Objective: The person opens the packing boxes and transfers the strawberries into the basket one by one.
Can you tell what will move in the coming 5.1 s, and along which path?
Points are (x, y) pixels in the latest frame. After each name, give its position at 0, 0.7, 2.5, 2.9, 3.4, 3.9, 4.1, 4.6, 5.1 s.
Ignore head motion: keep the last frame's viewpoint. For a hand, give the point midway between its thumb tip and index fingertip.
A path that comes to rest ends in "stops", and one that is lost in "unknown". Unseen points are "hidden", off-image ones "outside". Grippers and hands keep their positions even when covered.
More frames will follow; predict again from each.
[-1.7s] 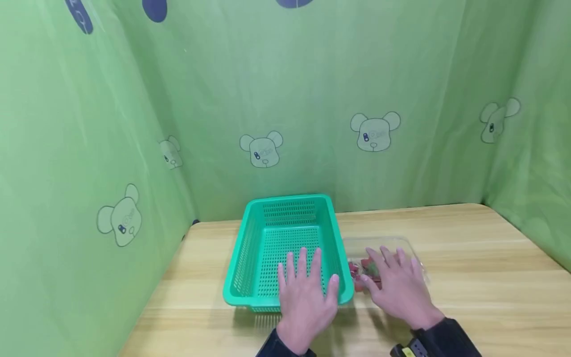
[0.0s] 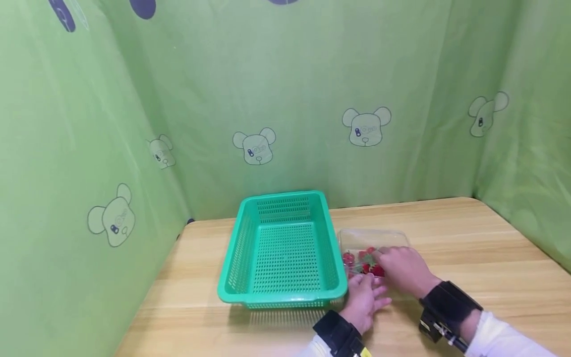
left hand: (387, 276) (393, 279) (233, 250) (244, 258) (250, 258) stops
right hand: (391, 261) (398, 208) unknown

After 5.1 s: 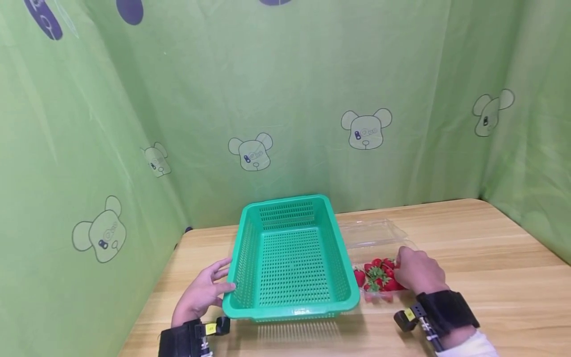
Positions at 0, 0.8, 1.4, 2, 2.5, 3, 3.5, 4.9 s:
red strawberry: hidden (399, 262) (398, 259) (398, 255) (397, 253) (395, 252) (394, 251) (380, 249)
right hand: (411, 269) (410, 264) (405, 260) (404, 255) (403, 253) (402, 252) (400, 251) (387, 246)

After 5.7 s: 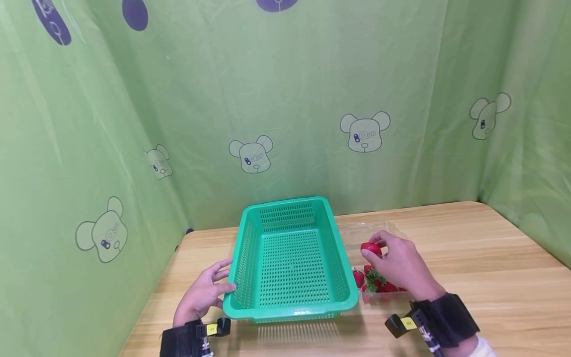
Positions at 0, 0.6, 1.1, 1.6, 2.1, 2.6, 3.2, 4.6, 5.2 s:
red strawberry: (371, 250) (363, 251) (356, 252) (349, 254) (341, 256) (336, 259) (331, 263) (293, 273) (293, 273)
right hand: (378, 247) (370, 250) (364, 250) (357, 252) (349, 255) (344, 258) (339, 262) (365, 246) (370, 249)

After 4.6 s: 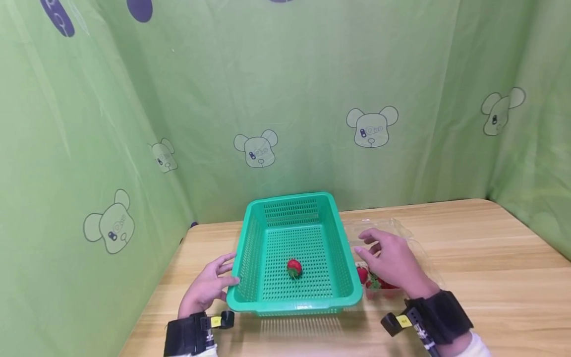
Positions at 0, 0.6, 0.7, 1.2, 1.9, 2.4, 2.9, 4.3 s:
right hand: (370, 243) (374, 246) (374, 247) (373, 255) (371, 263) (369, 268) (369, 270) (374, 275)

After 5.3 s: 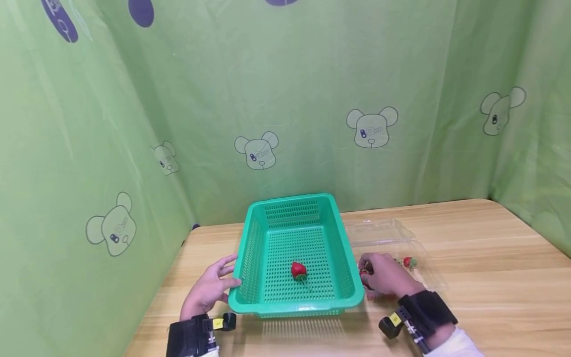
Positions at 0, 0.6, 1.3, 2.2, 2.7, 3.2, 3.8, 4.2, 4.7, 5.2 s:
red strawberry: (364, 276) (365, 274) (364, 270) (365, 264) (365, 260) (365, 258) (364, 255) (363, 254) (358, 256) (352, 258)
right hand: (374, 274) (373, 268) (374, 264) (375, 258) (375, 255) (376, 253) (376, 250) (375, 249) (369, 251) (365, 254)

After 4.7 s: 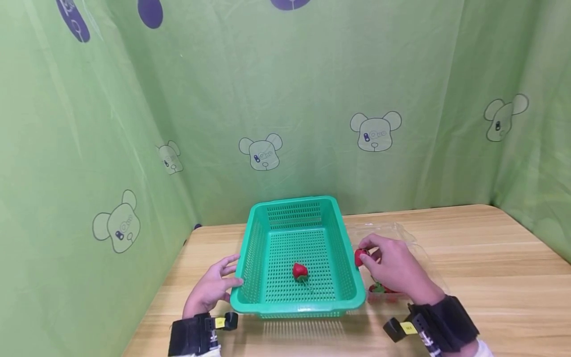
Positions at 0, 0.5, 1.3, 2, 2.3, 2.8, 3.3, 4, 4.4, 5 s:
red strawberry: (360, 258) (355, 260) (348, 266) (343, 269) (311, 296) stops
right hand: (371, 253) (367, 256) (359, 262) (354, 265) (355, 262) (371, 254) (381, 271) (380, 286) (383, 288) (376, 273)

